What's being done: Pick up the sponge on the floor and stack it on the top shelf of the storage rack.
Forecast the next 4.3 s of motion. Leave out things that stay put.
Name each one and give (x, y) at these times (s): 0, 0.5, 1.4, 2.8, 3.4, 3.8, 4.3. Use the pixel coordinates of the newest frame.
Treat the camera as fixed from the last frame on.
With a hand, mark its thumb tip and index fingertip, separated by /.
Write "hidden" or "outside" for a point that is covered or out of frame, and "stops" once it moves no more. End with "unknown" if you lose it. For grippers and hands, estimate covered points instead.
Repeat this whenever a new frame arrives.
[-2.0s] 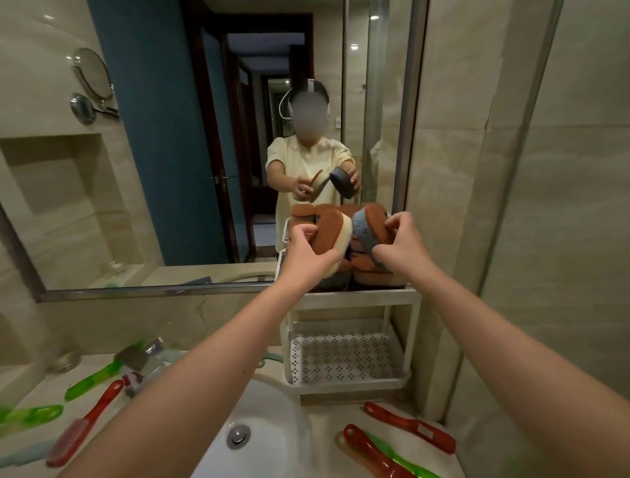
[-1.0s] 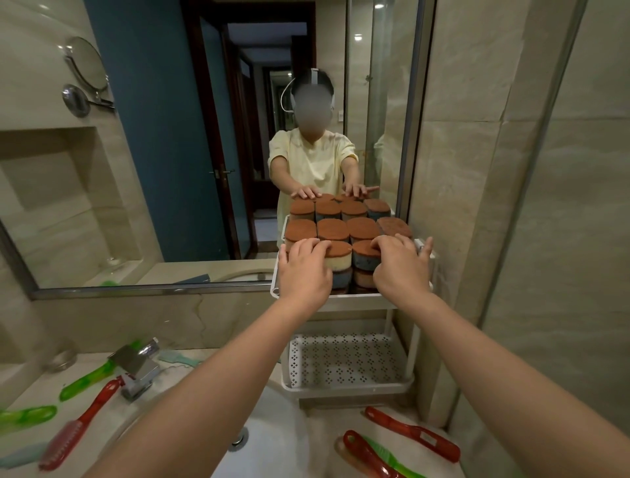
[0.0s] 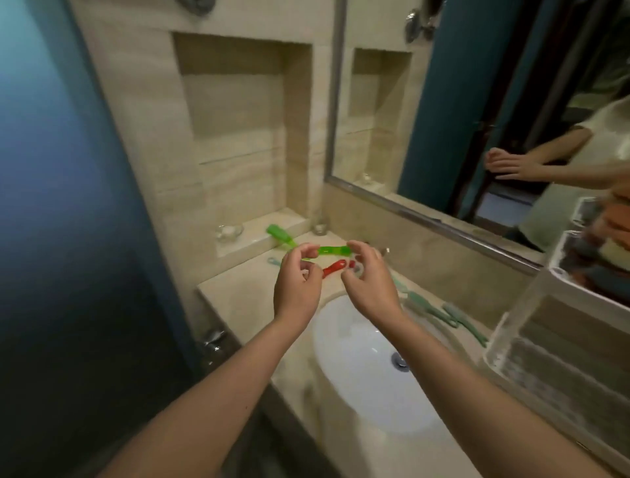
left hand: (315, 268)/(320, 247) (123, 352)/(122, 329) outside outside outside outside outside
right hand: (343, 270)/(345, 243) (156, 340)/(152, 308) outside outside outside outside outside

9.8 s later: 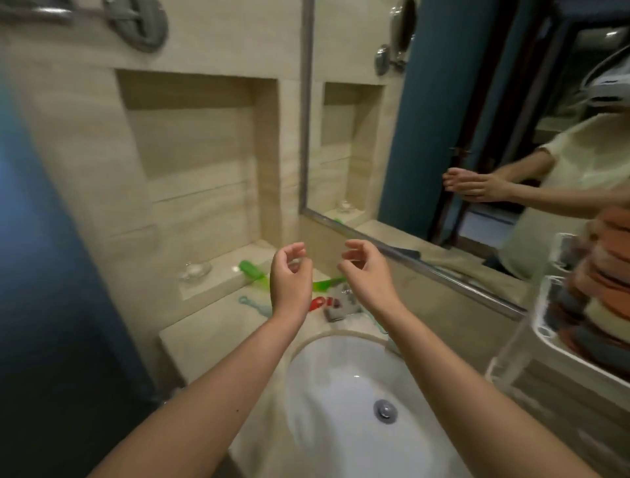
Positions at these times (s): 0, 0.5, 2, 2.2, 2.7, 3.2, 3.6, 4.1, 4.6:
left hand: (305, 260)/(303, 246) (29, 358)/(22, 340) outside outside outside outside outside outside outside
right hand: (340, 263)/(343, 242) (71, 342)/(74, 319) outside outside outside outside outside outside outside

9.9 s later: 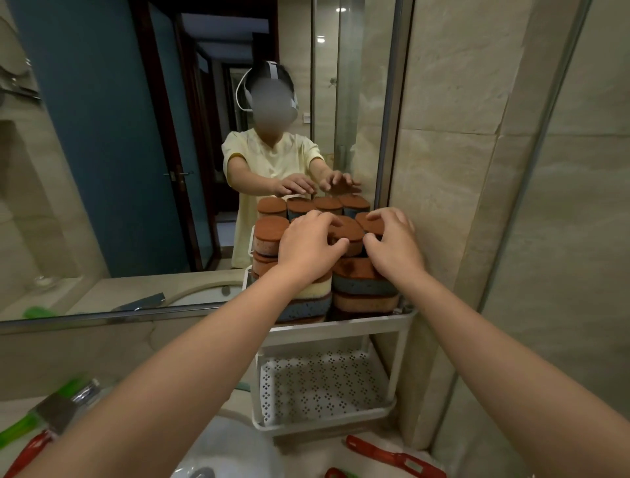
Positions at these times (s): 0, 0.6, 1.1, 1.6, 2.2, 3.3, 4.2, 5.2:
pink oval sponge with brown pad: (345, 235) (332, 245) hidden hidden hidden hidden hidden hidden
blue oval sponge with brown pad: (372, 227) (367, 241) hidden hidden hidden hidden hidden hidden
left hand: (348, 236)/(339, 221) (100, 302)/(105, 281) unknown
right hand: (369, 233)/(366, 217) (145, 294)/(131, 264) outside unknown

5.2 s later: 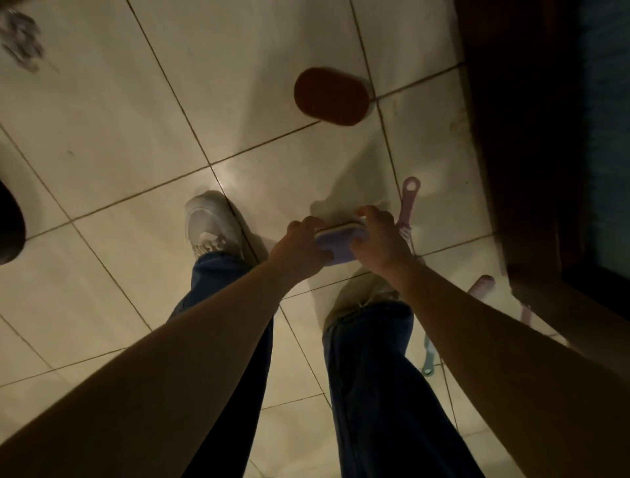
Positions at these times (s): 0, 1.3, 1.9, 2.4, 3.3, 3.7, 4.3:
yellow oval sponge with purple and brown pads: (340, 242) (260, 126) (261, 122) (277, 130) hidden hidden hidden
oval sponge with brown pad: (332, 96) (314, 112) (301, 133) (336, 124) hidden hidden hidden
left hand: (327, 253)/(320, 222) (262, 125)/(260, 132) (261, 123)/(261, 132) (290, 142)/(266, 136) unknown
right hand: (352, 233)/(356, 209) (329, 120)/(348, 92) (297, 138)/(319, 130) (336, 128)/(370, 45) unknown

